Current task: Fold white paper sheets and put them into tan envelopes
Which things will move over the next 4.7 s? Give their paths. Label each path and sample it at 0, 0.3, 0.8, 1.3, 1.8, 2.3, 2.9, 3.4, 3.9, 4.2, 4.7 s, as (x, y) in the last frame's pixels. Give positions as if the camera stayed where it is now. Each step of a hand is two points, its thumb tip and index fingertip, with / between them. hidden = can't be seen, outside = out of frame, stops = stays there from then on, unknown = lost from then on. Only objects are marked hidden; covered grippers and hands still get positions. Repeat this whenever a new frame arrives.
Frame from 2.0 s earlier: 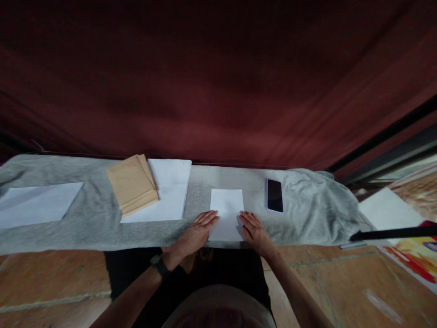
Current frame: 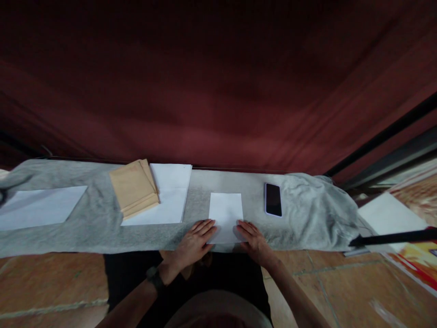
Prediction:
folded white paper sheet: (226, 218) (226, 206) (226, 204) (226, 203) (226, 204) (227, 204) (226, 201) (226, 205) (226, 204) (230, 201) (223, 207)
left hand: (209, 243)/(218, 231) (208, 217)/(211, 216) (210, 207)/(210, 200) (218, 209)/(221, 199) (218, 211)/(216, 197) (217, 213)/(218, 200) (222, 222)/(227, 208) (217, 217)/(216, 203) (210, 216)/(220, 208) (216, 206)/(219, 207) (210, 196)/(209, 189)
right hand: (245, 242)/(235, 229) (246, 222)/(239, 218) (242, 209)/(241, 210) (229, 211)/(228, 200) (229, 214)/(233, 200) (236, 214)/(241, 201) (223, 217)/(223, 204) (234, 215)/(238, 202) (236, 215)/(239, 203) (241, 213)/(242, 200) (238, 198)/(235, 197)

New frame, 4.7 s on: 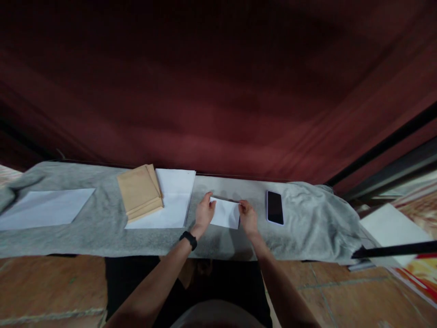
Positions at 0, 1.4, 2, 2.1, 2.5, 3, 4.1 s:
left hand: (212, 202)/(212, 195) (222, 223)/(225, 208) (215, 215)/(215, 202) (223, 217)/(224, 204) (219, 213)/(220, 200) (217, 213)/(218, 199) (225, 224)/(225, 211)
right hand: (241, 205)/(238, 204) (230, 222)/(231, 209) (231, 227)/(236, 213) (232, 226)/(235, 213) (233, 226)/(235, 213) (224, 221)/(228, 208) (234, 223)/(239, 210)

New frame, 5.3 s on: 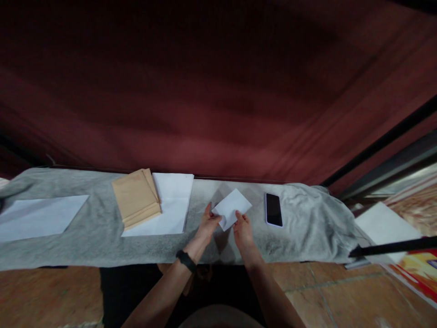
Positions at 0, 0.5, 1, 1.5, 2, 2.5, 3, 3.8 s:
folded white paper sheet: (231, 209) (224, 211) (224, 210) (220, 212) (225, 215) (227, 215) (219, 214) (224, 212)
left hand: (220, 216)/(212, 203) (210, 214)/(216, 201) (224, 221)/(221, 206) (218, 220)/(215, 206) (214, 221)/(212, 208) (214, 221)/(213, 208) (232, 231)/(232, 216) (227, 230)/(230, 216)
right hand: (238, 211)/(231, 209) (233, 223)/(230, 213) (232, 225)/(234, 212) (228, 207)/(224, 199) (234, 203)/(231, 207) (236, 206)/(234, 210) (229, 204)/(227, 202) (229, 232)/(230, 218)

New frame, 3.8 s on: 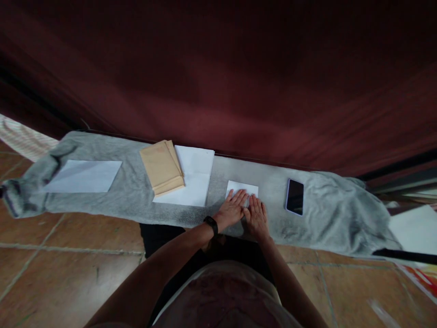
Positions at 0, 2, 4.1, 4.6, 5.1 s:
tan envelope: (160, 164) (160, 164) (127, 185) (181, 198) (201, 202)
left hand: (244, 209)/(248, 197) (229, 191)/(230, 178) (141, 193)/(133, 199) (205, 211)/(200, 213) (220, 218)/(221, 225)
right hand: (246, 211)/(248, 199) (256, 201)/(252, 195) (230, 200)/(230, 191) (211, 197)/(207, 197) (224, 203)/(221, 203)

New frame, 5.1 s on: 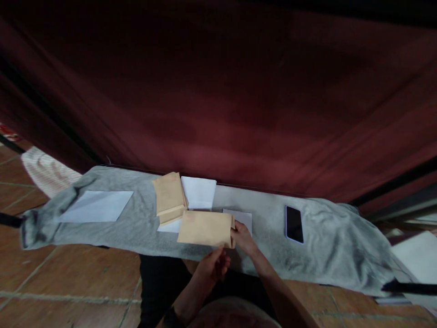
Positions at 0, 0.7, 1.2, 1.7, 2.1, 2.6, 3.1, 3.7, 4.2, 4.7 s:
tan envelope: (206, 229) (222, 230) (224, 236) (206, 237) (198, 239) (199, 239) (200, 236) (202, 234) (214, 233) (216, 233)
left hand: (224, 245)/(225, 254) (228, 243)/(233, 218) (230, 249)/(237, 224) (211, 247)/(212, 221) (204, 247)/(203, 222) (206, 249)/(204, 221) (206, 247)/(206, 219) (208, 245)/(209, 217) (218, 244)/(222, 217) (219, 243)/(224, 217)
right hand: (227, 230)/(224, 230) (245, 227)/(244, 227) (243, 239)/(239, 242) (248, 224)/(252, 221) (247, 225)/(249, 223) (250, 224)/(250, 229) unknown

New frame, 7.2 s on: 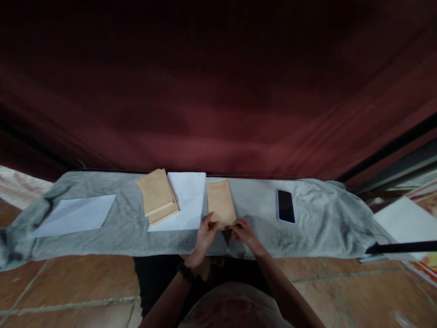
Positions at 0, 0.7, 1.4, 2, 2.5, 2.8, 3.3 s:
tan envelope: (221, 204) (218, 207) (219, 205) (219, 204) (223, 192) (229, 201) (223, 200)
left hand: (218, 223)/(214, 212) (229, 196)/(228, 185) (219, 232)/(226, 224) (214, 226)/(212, 211) (220, 212)/(210, 202) (230, 220)/(220, 209) (219, 229)/(224, 216)
right hand: (232, 224)/(233, 227) (225, 226)/(222, 215) (230, 228)/(224, 224) (222, 235)/(218, 223) (232, 218)/(228, 209) (235, 217)/(228, 221) (228, 218)/(223, 209)

